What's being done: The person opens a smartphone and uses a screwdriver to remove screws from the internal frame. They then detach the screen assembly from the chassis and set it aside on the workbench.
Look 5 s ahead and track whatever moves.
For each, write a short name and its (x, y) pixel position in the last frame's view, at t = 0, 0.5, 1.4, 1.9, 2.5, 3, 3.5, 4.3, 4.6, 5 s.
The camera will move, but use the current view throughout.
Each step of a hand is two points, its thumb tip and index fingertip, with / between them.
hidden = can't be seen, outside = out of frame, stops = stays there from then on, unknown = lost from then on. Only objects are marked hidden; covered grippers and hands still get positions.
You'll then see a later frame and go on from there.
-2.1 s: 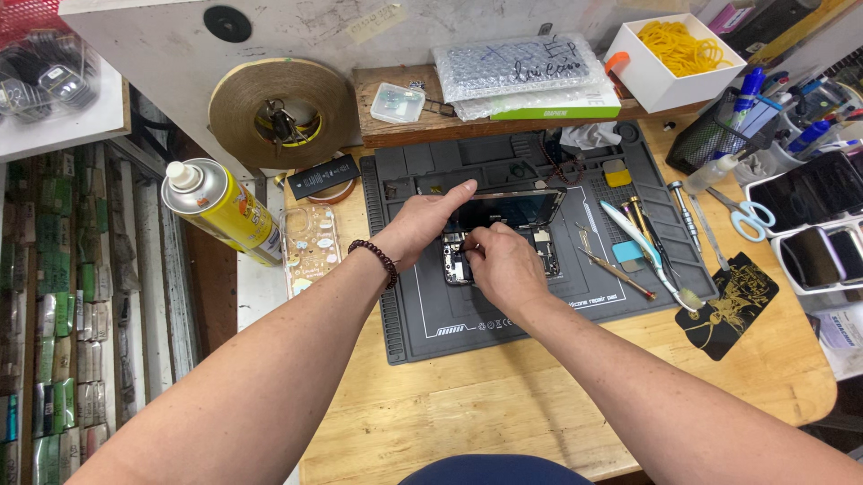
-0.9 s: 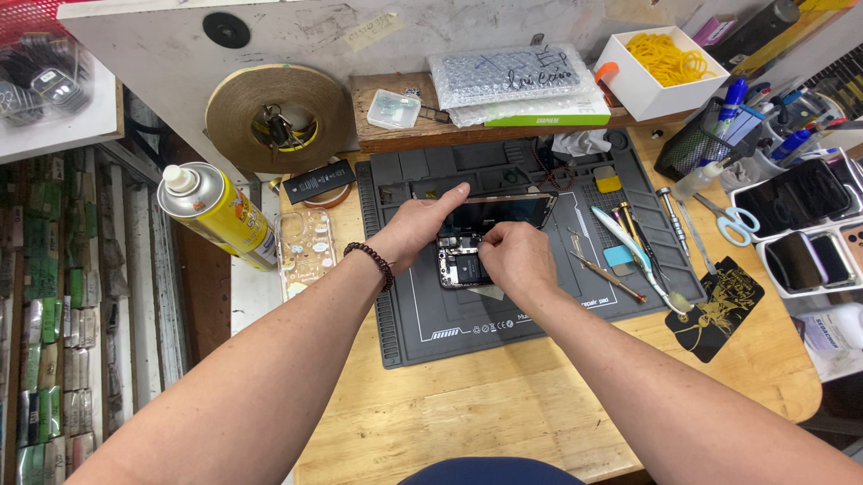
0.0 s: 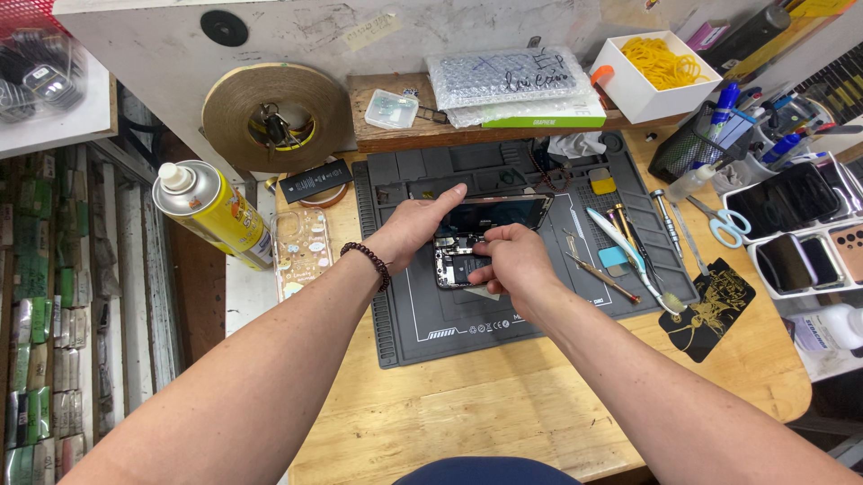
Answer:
right hand: (492, 246)/(487, 235) (478, 247)/(480, 247) (487, 248)/(478, 251) (479, 248)/(468, 253) (482, 246)/(479, 252) (527, 242)/(517, 239) (501, 248)/(504, 245) (498, 250)/(505, 248) (496, 251)/(505, 250) (495, 250)/(506, 243)

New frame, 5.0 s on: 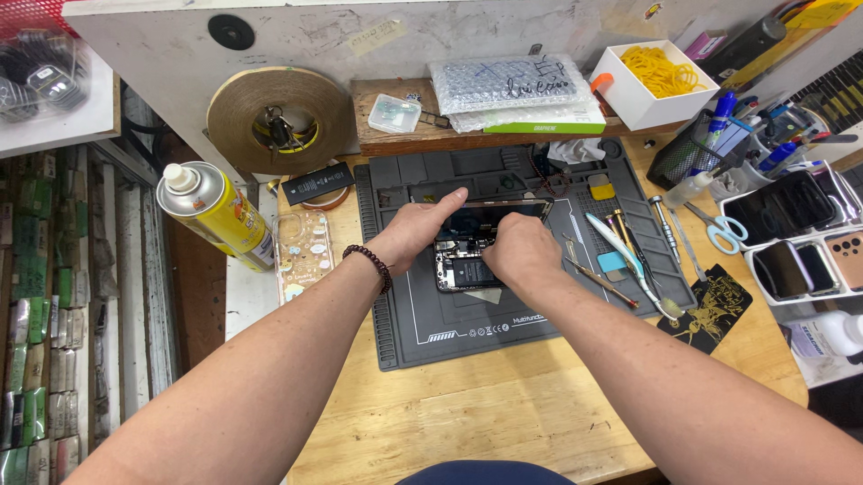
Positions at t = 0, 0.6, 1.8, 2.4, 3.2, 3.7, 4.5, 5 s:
phone screen assembly: (492, 216) (493, 219) (437, 277) (394, 202) (406, 198) stops
phone chassis with exposed battery: (485, 265) (485, 265) (485, 265) (485, 265) (510, 256) (534, 251) (533, 246) (540, 249)
left hand: (463, 193)/(446, 214) (467, 207)/(462, 219) (374, 207)/(414, 248) (375, 222)/(370, 198) (458, 282)/(461, 285) (489, 222)/(505, 215) (518, 224)/(531, 212) (520, 224)/(531, 215)
right hand: (494, 254)/(506, 248) (539, 253)/(545, 262) (483, 263)/(471, 267) (499, 276)/(513, 216) (507, 303)/(542, 220) (568, 213)/(567, 197) (545, 202)/(547, 189) (557, 199)/(559, 193)

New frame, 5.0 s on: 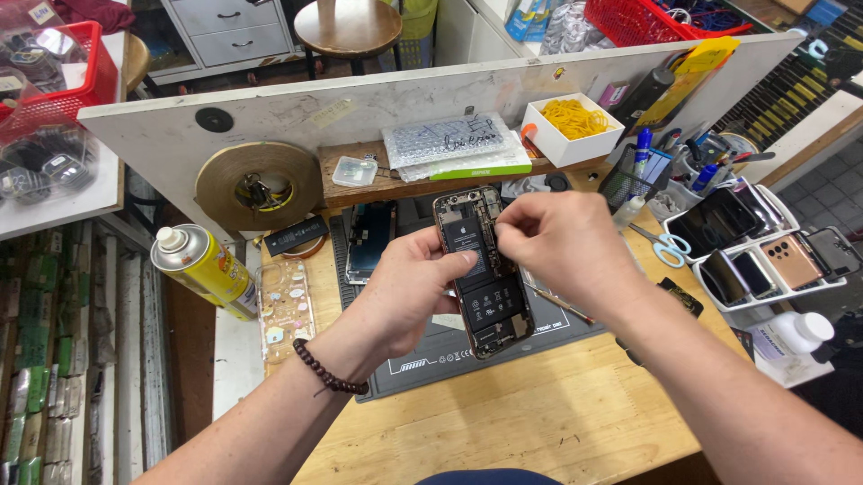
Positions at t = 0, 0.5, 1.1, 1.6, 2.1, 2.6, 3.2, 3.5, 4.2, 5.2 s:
phone chassis with exposed battery: (481, 272) (477, 269) (476, 272) (469, 273) (468, 274) (462, 276) (464, 278) (465, 277) (464, 276) (456, 283)
left hand: (473, 254)/(483, 246) (458, 248)/(471, 243) (457, 251)/(468, 242) (467, 251)/(467, 239) (469, 250)/(469, 238) (476, 239)/(464, 236) (484, 264)/(458, 241) (484, 264)/(458, 240) (482, 257)/(459, 240) (467, 247)/(450, 243)
right hand: (501, 230)/(504, 225) (508, 213)/(507, 202) (513, 213)/(508, 207) (509, 220)/(504, 213) (510, 224)/(502, 217) (502, 226)/(494, 220) (506, 227)/(499, 222) (507, 227)/(500, 222) (506, 230)/(499, 222) (494, 237)/(487, 229)

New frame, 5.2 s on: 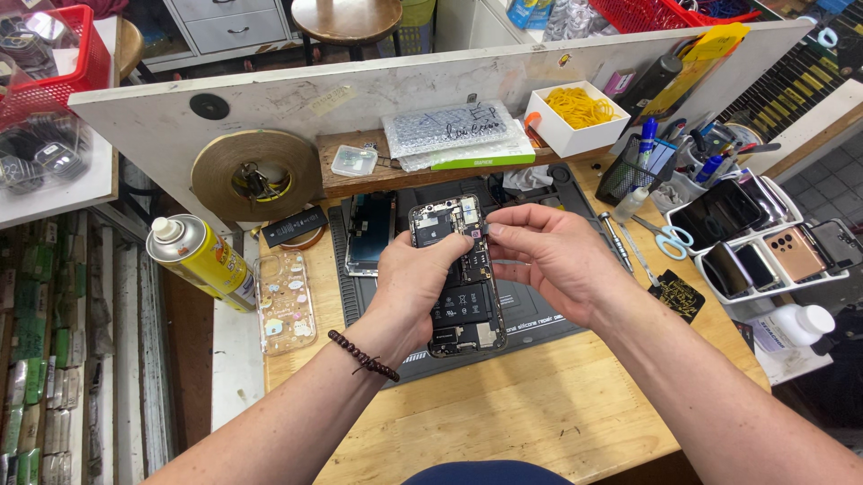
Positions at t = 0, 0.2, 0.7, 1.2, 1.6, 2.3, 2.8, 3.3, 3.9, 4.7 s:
phone chassis with exposed battery: (458, 275) (458, 275) (457, 275) (462, 272) (466, 273) (468, 270) (468, 271) (465, 269) (466, 271) (464, 256)
left hand: (468, 238)/(451, 234) (472, 235)/(454, 232) (469, 238)/(454, 233) (458, 230)/(457, 229) (458, 253)/(459, 236) (453, 249)/(457, 238) (456, 251)/(459, 238) (452, 249)/(455, 237) (451, 246)/(455, 236) (451, 235)/(457, 224)

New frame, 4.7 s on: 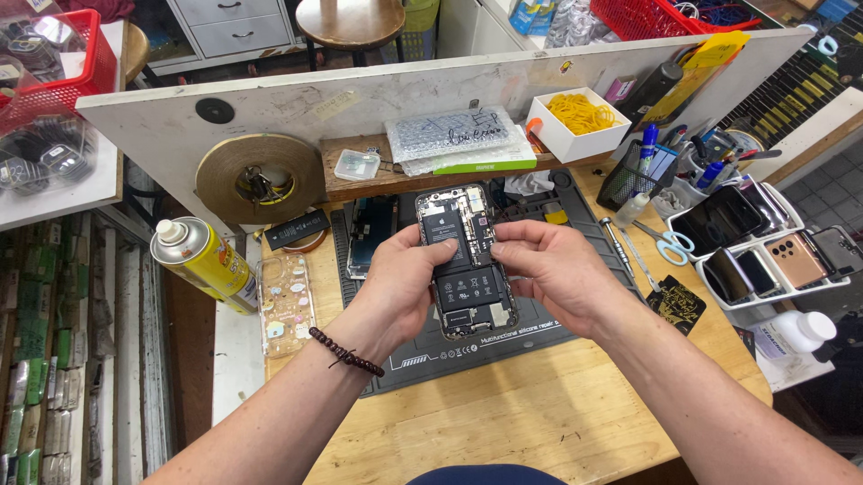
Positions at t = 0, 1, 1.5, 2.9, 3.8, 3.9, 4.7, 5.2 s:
phone chassis with exposed battery: (465, 260) (467, 243) (468, 242) (469, 248) (486, 234) (487, 234) (488, 239) (476, 254)
left hand: (453, 239)/(459, 228) (447, 242)/(455, 222) (450, 241)/(459, 220) (429, 225)/(454, 230) (460, 290)/(477, 276) (461, 291)/(478, 275) (467, 294)/(477, 282) (458, 270)/(464, 252)
right hand: (497, 244)/(485, 237) (497, 272)/(484, 257) (496, 273)/(486, 258) (495, 276)/(487, 267) (513, 256)/(501, 246) (512, 257)/(500, 245) (514, 259)/(502, 251) (506, 280)/(493, 269)

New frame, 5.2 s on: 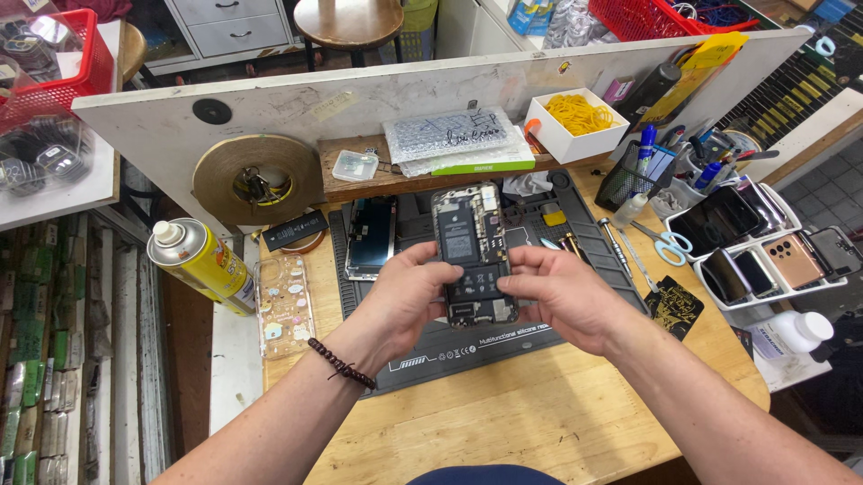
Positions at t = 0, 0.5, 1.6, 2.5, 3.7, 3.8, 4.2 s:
phone chassis with exposed battery: (475, 255) (477, 259) (488, 278) (481, 272) (478, 291) (480, 295) (466, 297)
left hand: (457, 271)/(463, 253) (455, 260)/(463, 254) (468, 246)/(474, 257) (455, 239)/(459, 249) (465, 265)/(468, 260) (466, 268)/(466, 262) (447, 272)/(451, 268)
right hand: (504, 281)/(491, 270) (499, 273)/(489, 267) (486, 261)/(475, 255) (508, 227)/(484, 239) (477, 257)/(473, 256) (477, 262)/(474, 261) (471, 273)/(470, 251)

